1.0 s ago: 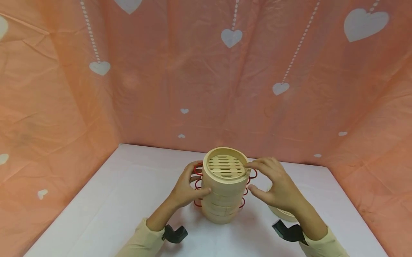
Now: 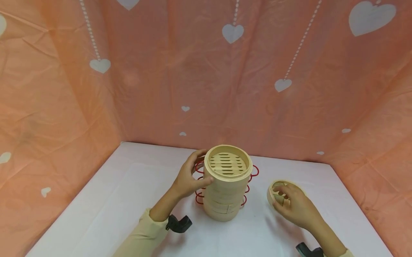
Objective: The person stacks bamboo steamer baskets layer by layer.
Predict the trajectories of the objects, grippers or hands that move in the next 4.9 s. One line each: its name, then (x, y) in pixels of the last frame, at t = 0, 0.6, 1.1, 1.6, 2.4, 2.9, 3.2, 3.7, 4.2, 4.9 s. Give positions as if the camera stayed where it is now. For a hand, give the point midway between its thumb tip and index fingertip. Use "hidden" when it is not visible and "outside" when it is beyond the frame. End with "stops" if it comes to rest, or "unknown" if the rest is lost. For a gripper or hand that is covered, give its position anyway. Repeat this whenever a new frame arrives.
round bamboo steamer lid: (286, 196) (287, 197) (288, 197) (287, 197) (287, 190) (282, 177) (281, 170) (277, 159) (266, 148) (240, 150)
right hand: (271, 198) (274, 204) (276, 207) (276, 207) (279, 198) (277, 188) (276, 181) (275, 171) (266, 163) (242, 165)

